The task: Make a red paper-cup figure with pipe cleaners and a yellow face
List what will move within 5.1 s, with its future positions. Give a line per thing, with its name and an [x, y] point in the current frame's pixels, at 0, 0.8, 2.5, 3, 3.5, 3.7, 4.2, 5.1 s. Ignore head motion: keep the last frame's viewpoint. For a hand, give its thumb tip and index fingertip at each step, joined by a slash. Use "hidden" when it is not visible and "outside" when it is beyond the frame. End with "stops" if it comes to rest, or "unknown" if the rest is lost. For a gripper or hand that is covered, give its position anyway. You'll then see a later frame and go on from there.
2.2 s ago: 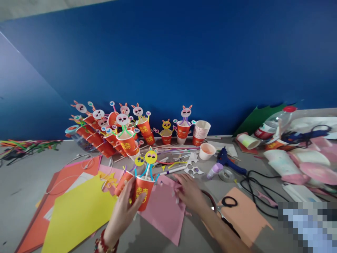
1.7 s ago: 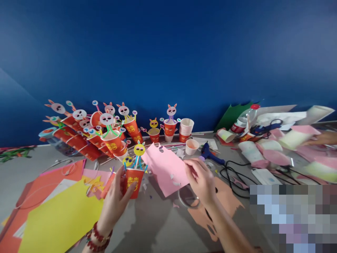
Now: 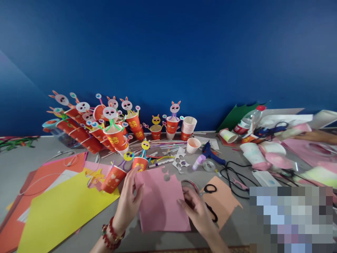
pink paper sheet with round cutouts: [161, 200] [159, 190] [171, 197] [150, 202] [149, 202] [146, 194] [145, 201] [147, 195]
small pink paper scrap: [97, 183] [97, 183] [90, 183] [85, 182] [98, 180] [102, 179] [106, 179] [131, 187]
left hand: [141, 183]/[137, 168] [143, 186]/[144, 178] [89, 181]/[90, 181] [82, 185]/[83, 182] [94, 186]/[94, 184] [97, 186]/[97, 185] [100, 187]/[101, 186] [125, 191]/[129, 191]
right hand: [179, 198]/[176, 192] [177, 197]/[173, 193] [189, 201]/[186, 203] [165, 198]/[163, 201] [168, 198]/[162, 197] [164, 194]/[160, 193] [166, 194]/[164, 191] [151, 186]/[150, 179]

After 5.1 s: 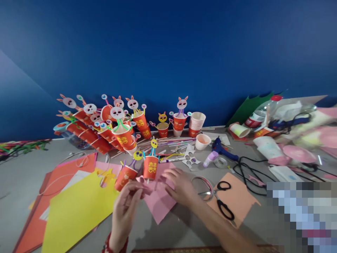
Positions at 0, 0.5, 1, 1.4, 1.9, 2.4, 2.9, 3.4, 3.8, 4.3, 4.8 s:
pink paper sheet with round cutouts: [160, 193] [161, 180] stops
small pink paper scrap: [145, 187] [170, 190] [175, 193] [183, 196] [180, 188] [179, 186] [175, 175] [175, 175] [175, 175] [175, 176] [175, 178]
black-handled scissors: [219, 195] [219, 195] [219, 195] [221, 193] [227, 192] [239, 204] [185, 205] [182, 199] [181, 199] [182, 200] [185, 200]
left hand: [139, 190]/[142, 190] [166, 190]/[165, 183] [174, 189]/[173, 195] [184, 196]/[182, 201] [179, 190]/[176, 194] [175, 184]/[171, 188] [171, 175]/[168, 181] [173, 176]/[172, 182] stops
right hand: [163, 184]/[161, 178] [172, 192]/[176, 197] [197, 186]/[196, 190] [230, 202]/[224, 189] [234, 195]/[233, 196] [238, 208]/[239, 209] [185, 214]/[184, 212] [181, 203]/[180, 204] [180, 202]/[180, 205] [181, 202]/[182, 205] [184, 204]/[187, 207]

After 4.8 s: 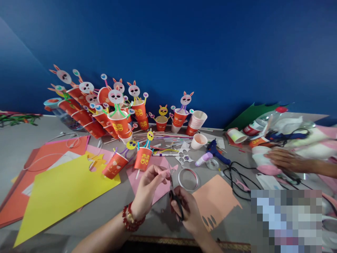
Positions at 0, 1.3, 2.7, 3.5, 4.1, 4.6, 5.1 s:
small pink paper scrap: [167, 174] [167, 177] [166, 181] [166, 179] [167, 179] stops
black-handled scissors: [174, 195] hidden [179, 204] stops
left hand: [166, 172]/[163, 178] [166, 174]/[164, 177] [169, 180]/[168, 186] [166, 178]/[165, 184] [166, 177]/[164, 183] [169, 179]/[164, 186] [169, 181]/[163, 189]

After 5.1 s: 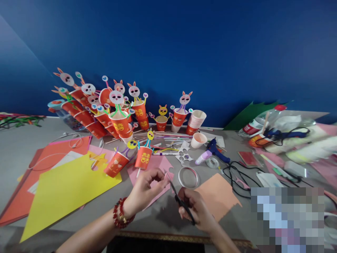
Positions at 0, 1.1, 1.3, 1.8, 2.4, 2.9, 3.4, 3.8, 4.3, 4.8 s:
left hand: [168, 178]/[163, 186] [167, 174]/[165, 181] [169, 175]/[166, 182] [169, 176]/[165, 183] [164, 172]/[159, 179] [169, 178]/[164, 183] [169, 178]/[165, 183] [169, 178]/[165, 182] [169, 176]/[164, 181] [168, 175]/[164, 180]

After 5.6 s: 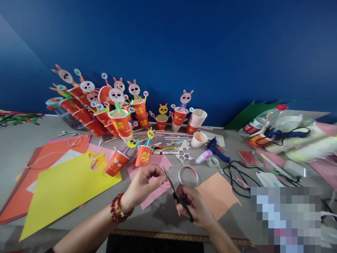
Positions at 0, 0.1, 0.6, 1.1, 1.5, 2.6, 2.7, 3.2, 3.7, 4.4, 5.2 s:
black-handled scissors: [177, 197] [177, 197] [178, 197] [178, 198] [184, 191] [175, 206] stops
right hand: [175, 206]/[180, 202] [175, 206]/[180, 202] [175, 206]/[181, 203] [173, 207]/[183, 205] [177, 197]/[189, 199] [174, 195]/[176, 196] [172, 186]/[173, 189] [170, 181]/[172, 185] [169, 178]/[172, 184] [168, 176]/[171, 184] [202, 153]/[198, 153]

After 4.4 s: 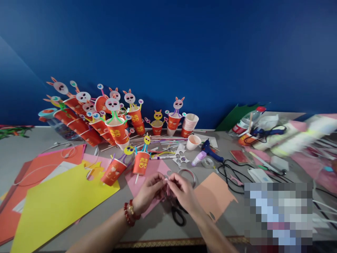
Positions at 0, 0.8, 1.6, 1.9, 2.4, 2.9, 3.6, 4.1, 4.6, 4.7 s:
purple glue stick: [199, 158] [198, 153] [195, 158] [194, 158] [199, 164] [199, 163] [198, 167] [200, 166] [197, 162] [198, 163]
right hand: [167, 180]/[170, 187] [197, 155]/[194, 155] [192, 160]/[193, 160] [192, 160]/[194, 162] [198, 155]/[194, 163] [198, 156]/[192, 151] [196, 160]/[192, 155] [199, 161]/[197, 155] [194, 157]/[196, 151] [194, 158]/[197, 155]

